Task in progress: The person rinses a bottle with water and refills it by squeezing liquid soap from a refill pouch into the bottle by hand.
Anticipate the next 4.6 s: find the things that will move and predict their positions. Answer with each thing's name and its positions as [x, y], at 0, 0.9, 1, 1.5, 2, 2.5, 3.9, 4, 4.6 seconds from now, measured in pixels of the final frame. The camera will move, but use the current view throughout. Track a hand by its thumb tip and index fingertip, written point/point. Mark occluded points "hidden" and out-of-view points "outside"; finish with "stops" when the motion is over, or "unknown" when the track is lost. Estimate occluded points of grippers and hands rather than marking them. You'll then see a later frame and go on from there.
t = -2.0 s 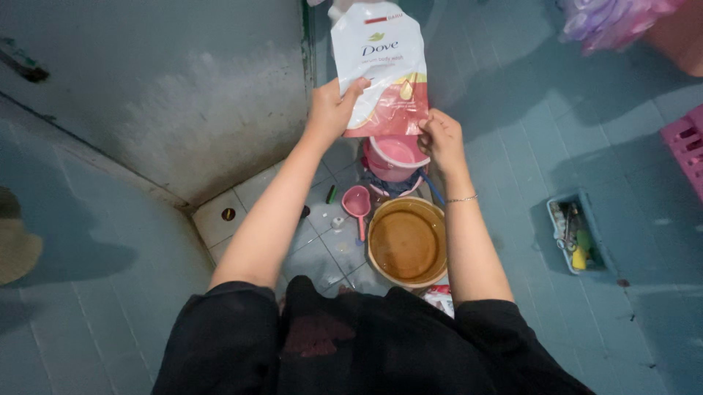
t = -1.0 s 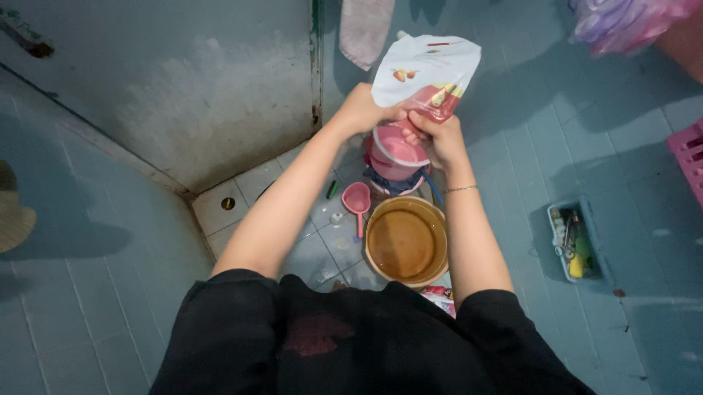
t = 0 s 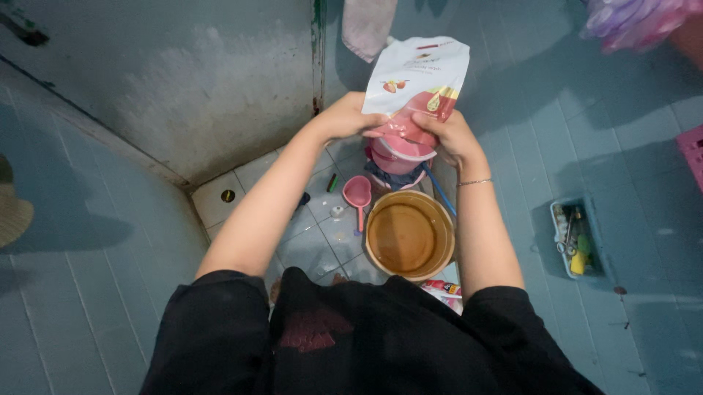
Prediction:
white and red Dove refill pouch: [415, 86] [406, 95] [408, 98] [408, 103] [410, 97] [402, 102] [393, 112] [395, 120] [408, 110]
left hand: [385, 119]/[394, 111] [379, 128]/[386, 119] [390, 130]/[390, 109] [380, 101]/[390, 105] [373, 125]/[382, 120] [392, 131]/[392, 107] [381, 142]/[383, 124] [384, 133]/[385, 116] [385, 133]/[395, 112]
right hand: [419, 116]/[413, 106] [409, 125]/[407, 114] [402, 123]/[403, 114] [426, 103]/[415, 105] [419, 132]/[415, 119] [404, 127]/[403, 123] [400, 138]/[401, 113] [404, 132]/[404, 117] [410, 145]/[409, 125]

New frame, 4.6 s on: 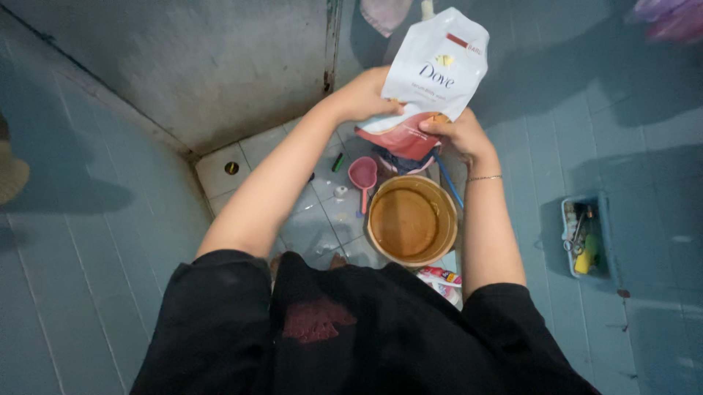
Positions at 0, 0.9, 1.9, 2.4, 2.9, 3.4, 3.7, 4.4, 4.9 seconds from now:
white and red Dove refill pouch: [426, 88] [424, 85] [420, 91] [419, 95] [417, 88] [419, 89] [415, 89] [404, 96] [400, 106]
left hand: [399, 111]/[411, 89] [419, 82]/[415, 62] [393, 102]/[394, 101] [400, 75]/[400, 93] [407, 90]/[403, 91] [393, 95]/[395, 94] [398, 79]/[401, 78] [393, 94]/[393, 90] [372, 102]/[382, 101]
right hand: [425, 127]/[425, 104] [436, 81]/[436, 70] [421, 110]/[420, 85] [455, 80]/[433, 81] [420, 90]/[422, 75] [429, 98]/[425, 84] [443, 80]/[429, 78] [415, 92]/[415, 83] [436, 106]/[431, 105]

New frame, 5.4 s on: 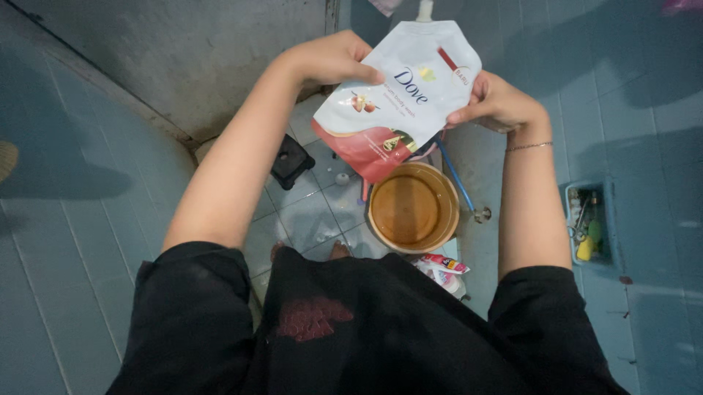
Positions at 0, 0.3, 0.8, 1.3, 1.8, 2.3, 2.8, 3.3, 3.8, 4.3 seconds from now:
white and red Dove refill pouch: [399, 101] [387, 103] [368, 116] [347, 144] [338, 150] [329, 178] [326, 190] [328, 204] [331, 213] [330, 213]
left hand: [377, 82]/[381, 78] [376, 103]/[382, 87] [361, 113]/[360, 110] [347, 139]/[339, 137] [337, 146]/[337, 146] [334, 173]/[333, 170] [323, 179]/[323, 186] [329, 199]/[330, 198] [335, 204]/[337, 203] [330, 202]/[334, 205]
right hand: [453, 119]/[436, 87] [430, 114]/[423, 101] [409, 131]/[399, 94] [369, 145]/[368, 143] [358, 152]/[354, 154] [341, 174]/[344, 177] [353, 184]/[351, 191] [342, 201]/[344, 200] stops

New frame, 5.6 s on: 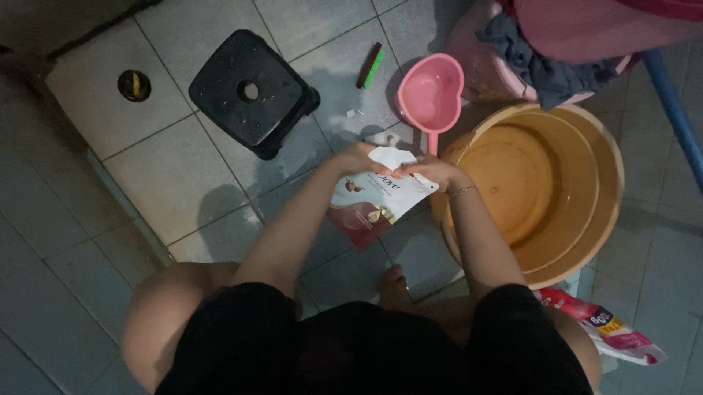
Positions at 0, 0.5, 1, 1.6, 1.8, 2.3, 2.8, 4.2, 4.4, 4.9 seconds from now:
white and red Dove refill pouch: [380, 195] [379, 195] [378, 197] [377, 196] [377, 196] [377, 196] [379, 196] [382, 196] [384, 196] [394, 200]
left hand: [383, 177]/[383, 162] [387, 172]/[387, 162] [388, 170]/[385, 164] [385, 167]/[381, 165] [387, 166]/[385, 165] [388, 167]/[381, 165] [387, 165]/[382, 160] [390, 162]/[387, 160] [389, 163]/[386, 162] [395, 163]/[394, 161]

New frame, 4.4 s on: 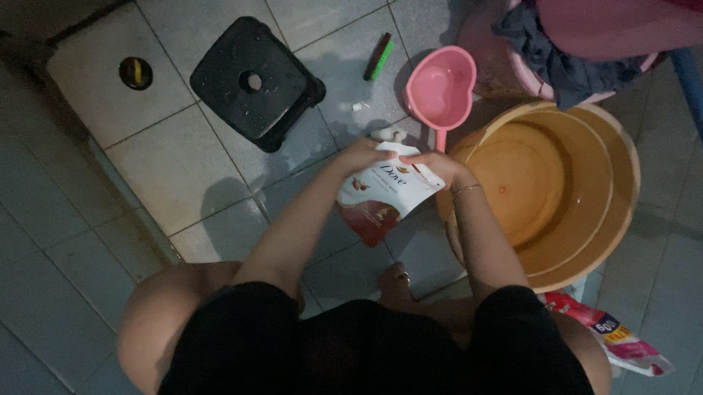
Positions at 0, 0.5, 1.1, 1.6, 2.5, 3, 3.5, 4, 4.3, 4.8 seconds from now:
white and red Dove refill pouch: [387, 190] [397, 194] [403, 195] [405, 194] [408, 194] [398, 196] [397, 182] [398, 179] [397, 178] [397, 186]
left hand: [393, 156]/[389, 155] [399, 157]/[398, 154] [402, 154]/[404, 159] [403, 156]/[403, 163] [403, 156]/[407, 161] [399, 157]/[400, 160] [395, 160]/[393, 159] [393, 172]/[390, 166] [393, 170]/[391, 166] [394, 155]/[391, 162]
right hand: [403, 160]/[397, 169] [407, 158]/[404, 166] [411, 154]/[404, 162] [411, 155]/[406, 160] [413, 155]/[407, 159] [408, 160]/[407, 164] [406, 163]/[414, 167] [408, 170]/[416, 174] [407, 164]/[415, 170] [407, 163]/[412, 170]

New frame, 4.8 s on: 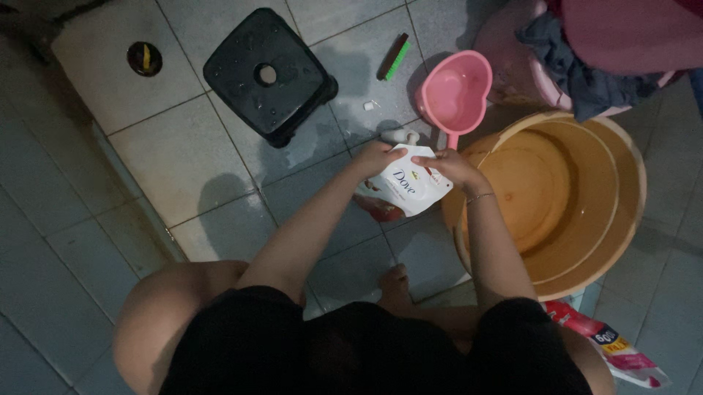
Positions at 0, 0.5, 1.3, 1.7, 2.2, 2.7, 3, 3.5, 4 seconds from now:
white and red Dove refill pouch: [403, 184] [410, 174] [511, 120] [501, 128] [477, 157] [438, 166] [414, 185] [406, 197] [412, 197]
left hand: [402, 153]/[398, 160] [415, 165]/[414, 158] [531, 66]/[503, 82] [520, 96]/[518, 72] [502, 135]/[518, 103] [455, 137]/[451, 122] [425, 158]/[422, 144] [414, 153]/[413, 154] [412, 151]/[413, 159]
right hand: [415, 162]/[419, 169] [429, 175]/[425, 169] [619, 123]/[577, 124] [597, 137]/[578, 141] [555, 150]/[553, 127] [475, 149]/[493, 112] [434, 168]/[437, 149] [418, 162]/[414, 159] [418, 159]/[414, 162]

